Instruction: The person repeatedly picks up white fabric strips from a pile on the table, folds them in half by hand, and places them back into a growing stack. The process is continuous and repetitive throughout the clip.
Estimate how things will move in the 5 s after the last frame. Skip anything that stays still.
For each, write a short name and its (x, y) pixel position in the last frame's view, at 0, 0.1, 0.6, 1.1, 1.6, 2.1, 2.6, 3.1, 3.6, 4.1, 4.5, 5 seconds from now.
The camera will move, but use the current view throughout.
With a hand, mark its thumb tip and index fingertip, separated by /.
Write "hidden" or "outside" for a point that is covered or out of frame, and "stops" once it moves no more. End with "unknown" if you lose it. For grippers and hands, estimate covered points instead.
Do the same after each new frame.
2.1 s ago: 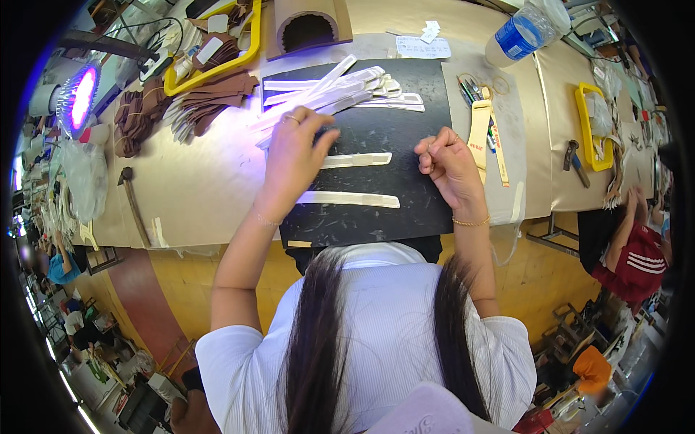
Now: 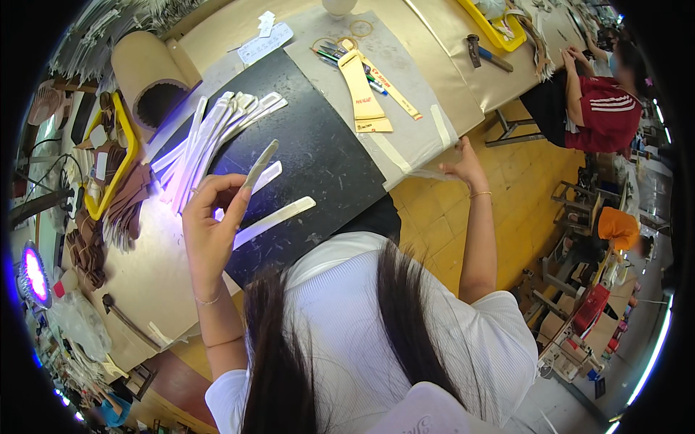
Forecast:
white fabric strip: (250, 182) (251, 182) (257, 179) (225, 196) (185, 214) (192, 224) (221, 209) (216, 209) stops
white fabric strip: hidden hidden hidden hidden hidden hidden hidden (202, 140) (196, 143) (211, 154) (213, 157) (216, 157)
left hand: (246, 189)/(244, 181) (249, 188)/(246, 180) (257, 186)/(255, 176) (265, 177)/(265, 172) (272, 186)/(269, 178) (260, 194)/(258, 184) (251, 198)/(249, 188) (216, 147)/(201, 138) (199, 146)/(194, 139) (219, 171)/(213, 161) (221, 176)/(213, 163) (225, 178)/(218, 163)
right hand: (445, 166)/(456, 135) (441, 165)/(454, 134) (451, 152)/(463, 131) (462, 147)/(468, 139) (286, 181)/(274, 165) (300, 154)/(296, 147) (335, 130)/(335, 130) (312, 140)/(316, 141) (278, 138)/(268, 128) (232, 157)/(222, 147) (231, 159)/(222, 149) (234, 158)/(228, 150)

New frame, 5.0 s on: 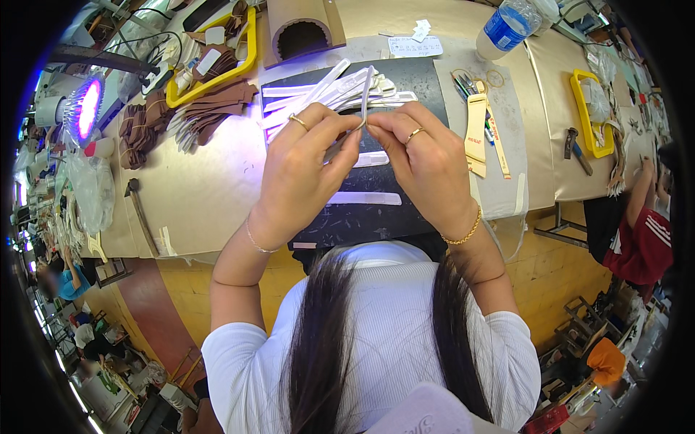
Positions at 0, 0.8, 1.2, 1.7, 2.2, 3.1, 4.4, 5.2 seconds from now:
white fabric strip: (363, 117) (357, 134) (369, 138) (356, 154) (338, 162) stops
white fabric strip: hidden hidden hidden hidden (325, 100) (365, 105) (335, 152) (332, 148)
left hand: (354, 140)/(356, 123) (346, 148)/(345, 138) (362, 150)/(363, 139) (348, 160)/(350, 149) (337, 118)/(328, 109) (360, 116)/(356, 112) (334, 151)/(332, 150) (342, 167)/(339, 155)
right hand: (374, 128)/(374, 118) (402, 122)/(406, 115) (385, 144)/(381, 136) (424, 123)/(425, 120) (416, 133)/(415, 135) (375, 121)/(376, 109) (507, 179)/(503, 179) (501, 221)/(502, 226)

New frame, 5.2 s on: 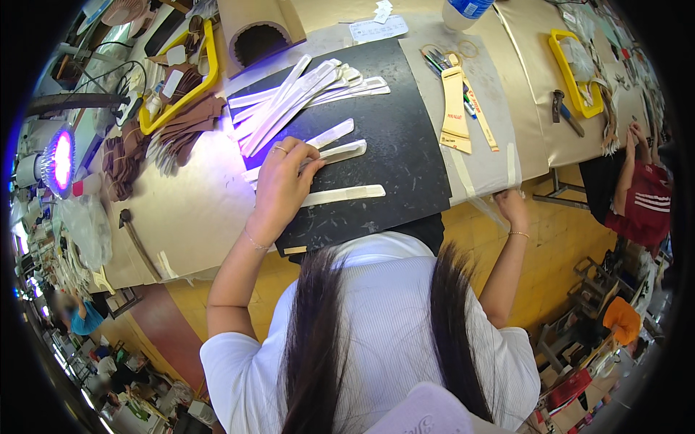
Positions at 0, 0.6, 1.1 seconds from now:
white fabric strip: (318, 159) (326, 196) (324, 201)
left hand: (320, 165)/(315, 154) (341, 197)/(338, 188) (296, 104)/(285, 90)

